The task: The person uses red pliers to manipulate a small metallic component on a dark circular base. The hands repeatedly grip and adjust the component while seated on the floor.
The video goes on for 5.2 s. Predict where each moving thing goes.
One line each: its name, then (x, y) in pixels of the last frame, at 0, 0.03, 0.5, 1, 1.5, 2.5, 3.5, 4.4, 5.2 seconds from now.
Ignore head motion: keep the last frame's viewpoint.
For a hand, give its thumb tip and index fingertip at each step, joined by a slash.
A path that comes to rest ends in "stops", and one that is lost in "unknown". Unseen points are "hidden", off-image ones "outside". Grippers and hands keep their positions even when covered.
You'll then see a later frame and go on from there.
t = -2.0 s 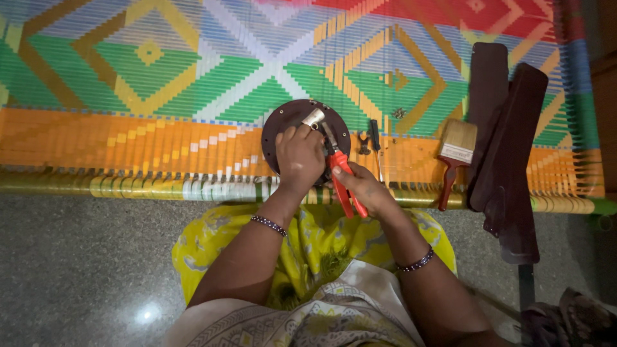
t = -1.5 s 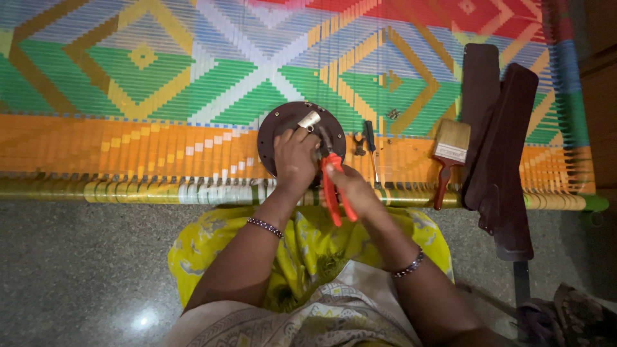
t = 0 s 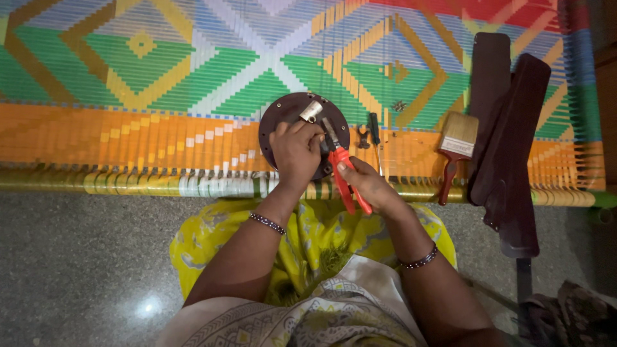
red-handled pliers: (341, 164) (341, 164) (341, 163) (342, 162) (340, 163) (339, 165) (336, 155) (341, 159) (400, 145)
right hand: (341, 164)/(334, 167) (341, 164)/(334, 167) (345, 161)/(332, 164) (345, 160)/(333, 165) (343, 160)/(332, 164) (344, 159)/(331, 167) (322, 168)/(340, 158) (340, 159)/(331, 163) (386, 147)/(395, 166)

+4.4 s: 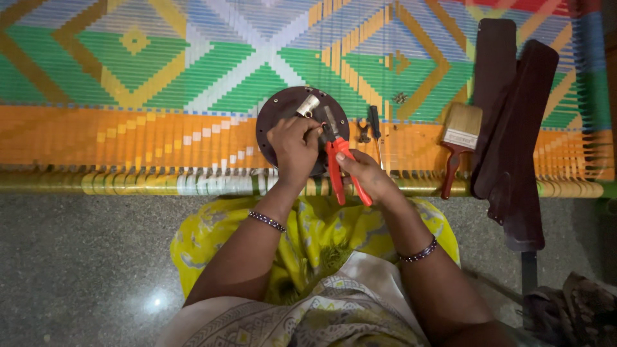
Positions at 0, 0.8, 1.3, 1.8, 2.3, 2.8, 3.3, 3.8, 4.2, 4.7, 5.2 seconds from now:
red-handled pliers: (340, 154) (401, 138) (399, 145) (401, 144) stops
left hand: (317, 129)/(317, 128) (319, 128)/(318, 126) (322, 129)/(321, 126) (319, 135)/(320, 130) (323, 132)/(322, 130) (324, 131)/(320, 129) (325, 129)/(322, 127) (320, 125)/(317, 122) (309, 139)/(312, 138) (311, 141)/(315, 142) (311, 147)/(312, 147)
right hand: (339, 154)/(331, 158) (387, 140)/(397, 159) (387, 147)/(406, 150) (389, 145)/(410, 147) (350, 124)/(350, 119) (333, 127)/(331, 125) (332, 128)/(332, 128) (332, 125)/(334, 123) (319, 141)/(317, 129) (319, 141)/(319, 137) (318, 140)/(322, 134)

